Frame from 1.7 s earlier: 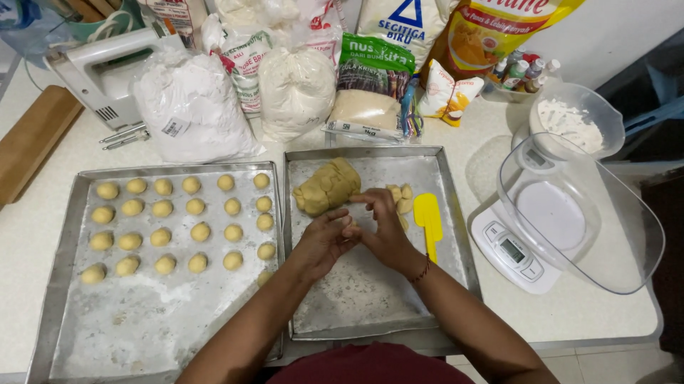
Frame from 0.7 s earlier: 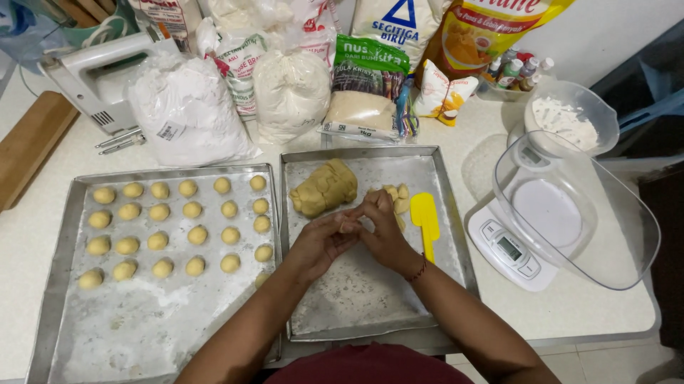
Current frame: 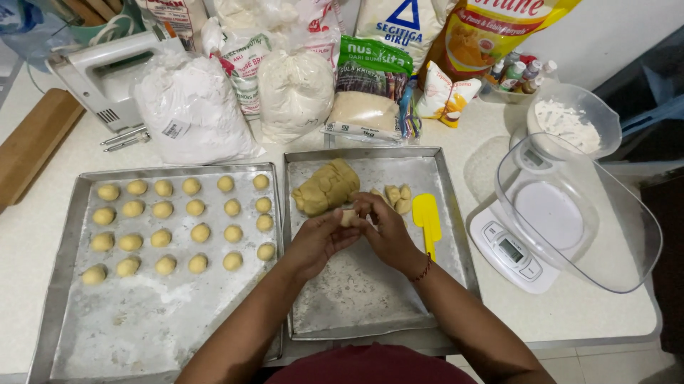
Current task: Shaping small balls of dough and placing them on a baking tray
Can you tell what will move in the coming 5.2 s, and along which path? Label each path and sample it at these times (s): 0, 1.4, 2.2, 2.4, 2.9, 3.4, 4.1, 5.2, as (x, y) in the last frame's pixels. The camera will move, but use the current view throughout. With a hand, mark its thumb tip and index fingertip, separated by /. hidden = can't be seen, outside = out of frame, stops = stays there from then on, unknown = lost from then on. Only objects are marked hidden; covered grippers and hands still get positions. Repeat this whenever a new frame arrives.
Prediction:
small dough ball: (348, 218) (352, 229) (356, 233) (350, 234) (350, 226) (358, 224) stops
left hand: (342, 209)/(355, 215) (347, 216)/(356, 225) (356, 217)/(363, 237) (347, 217)/(356, 236) (337, 212)/(358, 217) (349, 218)/(356, 217) (346, 215)/(353, 220) (346, 215)/(358, 222)
right hand: (356, 218)/(353, 194) (349, 222)/(350, 221) (362, 207)/(351, 223) (375, 195)/(368, 202) (346, 222)/(358, 237) (365, 210)/(367, 231) (344, 229)/(363, 229) (359, 221)/(358, 208)

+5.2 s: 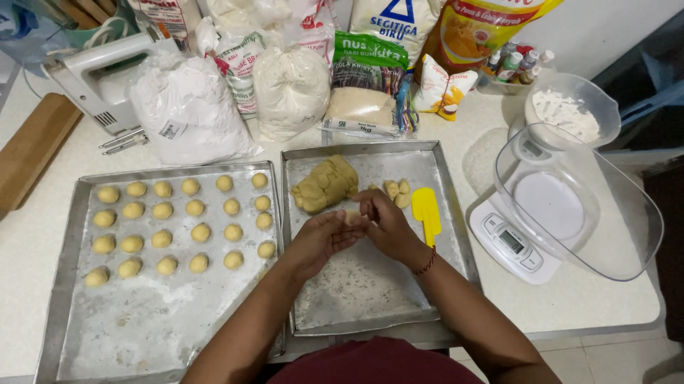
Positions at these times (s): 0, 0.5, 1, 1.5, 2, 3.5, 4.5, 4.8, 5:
small dough ball: (353, 218) (353, 228) (354, 233) (344, 223) (352, 220) (351, 221) (349, 218) stops
left hand: (344, 211)/(356, 218) (349, 222)/(359, 227) (352, 213)/(362, 230) (332, 204)/(356, 212) (345, 212)/(354, 208) (358, 228)/(354, 214) (352, 217)/(352, 210) (348, 213)/(347, 203) (354, 217)/(350, 204)
right hand: (357, 216)/(356, 204) (345, 230)/(347, 206) (352, 220)/(355, 230) (350, 212)/(364, 224) (354, 213)/(362, 226) (354, 210)/(366, 225) (354, 210)/(365, 225) (366, 202)/(367, 221) (353, 209)/(361, 227)

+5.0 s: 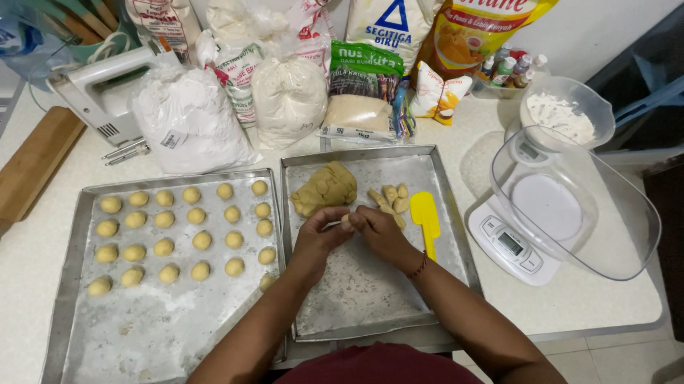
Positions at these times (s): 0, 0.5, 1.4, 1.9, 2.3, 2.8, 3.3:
small dough ball: (347, 221) (348, 222) (352, 235) (351, 241) (358, 240) (342, 228) (347, 225)
left hand: (353, 222)/(349, 209) (352, 223)/(350, 211) (350, 221)/(357, 221) (350, 227)/(360, 228) (357, 224)/(371, 231) (342, 215)/(352, 215) (327, 209)/(347, 204)
right hand: (352, 214)/(360, 232) (355, 212)/(355, 230) (352, 226)/(362, 234) (350, 227)/(356, 229) (354, 224)/(360, 228) (361, 200)/(361, 208) (352, 218)/(362, 230)

